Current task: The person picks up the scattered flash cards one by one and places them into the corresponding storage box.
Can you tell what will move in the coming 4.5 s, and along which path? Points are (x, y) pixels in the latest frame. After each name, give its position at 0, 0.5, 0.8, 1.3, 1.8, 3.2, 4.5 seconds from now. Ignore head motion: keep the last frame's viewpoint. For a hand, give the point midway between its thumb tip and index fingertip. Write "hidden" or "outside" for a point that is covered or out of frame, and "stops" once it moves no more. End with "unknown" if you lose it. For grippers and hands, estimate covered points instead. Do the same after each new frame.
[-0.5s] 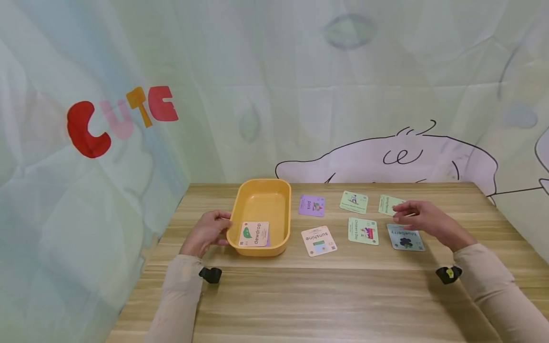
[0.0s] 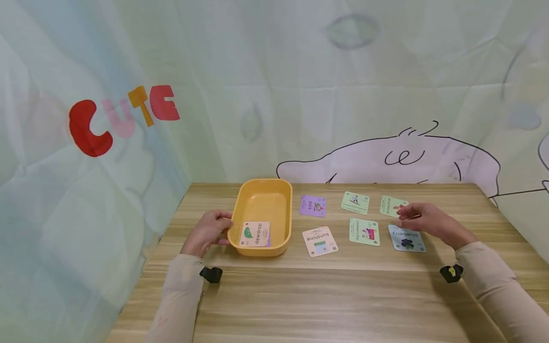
right hand: (384, 218) (384, 223) (384, 230) (386, 233) (387, 232) (392, 229) (394, 225)

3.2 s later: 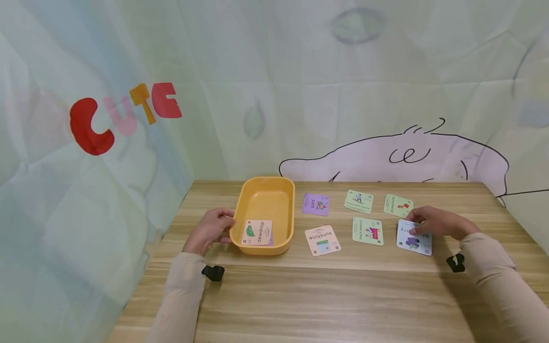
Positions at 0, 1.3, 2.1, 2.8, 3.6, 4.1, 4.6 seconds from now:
light blue blueberry flash card: (414, 237) (412, 234) (413, 232) (411, 229) (403, 221) (387, 214) (372, 210)
right hand: (396, 228) (398, 225) (400, 223) (399, 221) (390, 211) (375, 204) (362, 202)

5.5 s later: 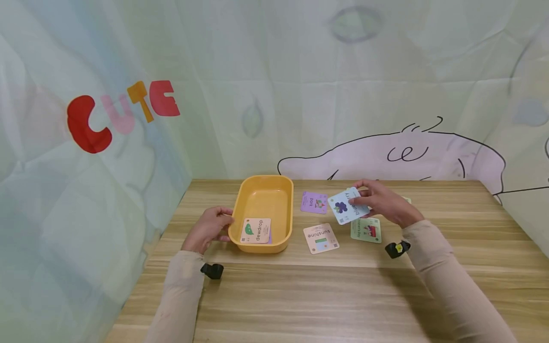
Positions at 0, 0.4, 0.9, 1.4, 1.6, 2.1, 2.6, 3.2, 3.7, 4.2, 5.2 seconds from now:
light blue blueberry flash card: (348, 206) (342, 204) (336, 204) (328, 203) (323, 204) (312, 204) (304, 204) (296, 207) (289, 207) (282, 208) (273, 211)
right hand: (339, 196) (334, 194) (326, 195) (319, 194) (314, 194) (304, 194) (296, 195) (287, 196) (280, 198) (275, 199) (266, 201)

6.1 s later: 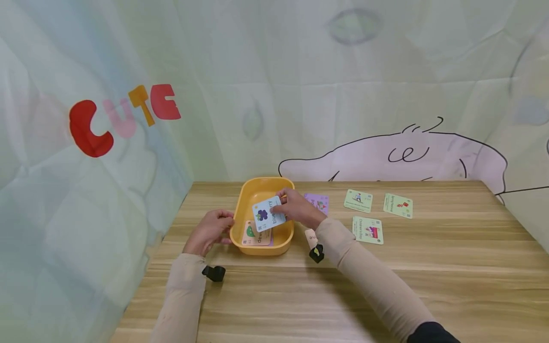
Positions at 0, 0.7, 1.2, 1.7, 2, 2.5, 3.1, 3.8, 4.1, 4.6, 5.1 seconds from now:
light blue blueberry flash card: (269, 213) (269, 213) (269, 213) (269, 213) (269, 214) (257, 231) stops
right hand: (263, 205) (263, 205) (263, 204) (263, 205) (263, 205) (263, 204) (263, 204) (263, 203) (266, 202) (279, 199) (290, 197)

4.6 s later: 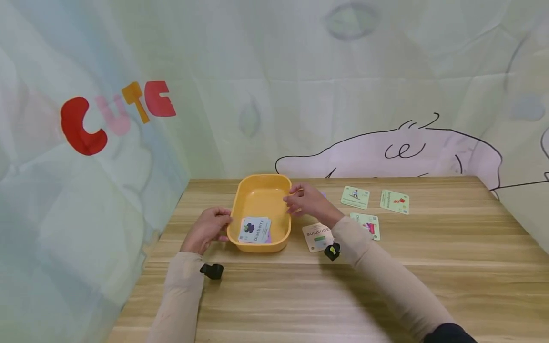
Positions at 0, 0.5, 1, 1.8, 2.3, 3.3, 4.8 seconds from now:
right hand: (276, 197) (287, 195) (299, 193) (328, 186) (353, 183) (375, 182) (378, 192)

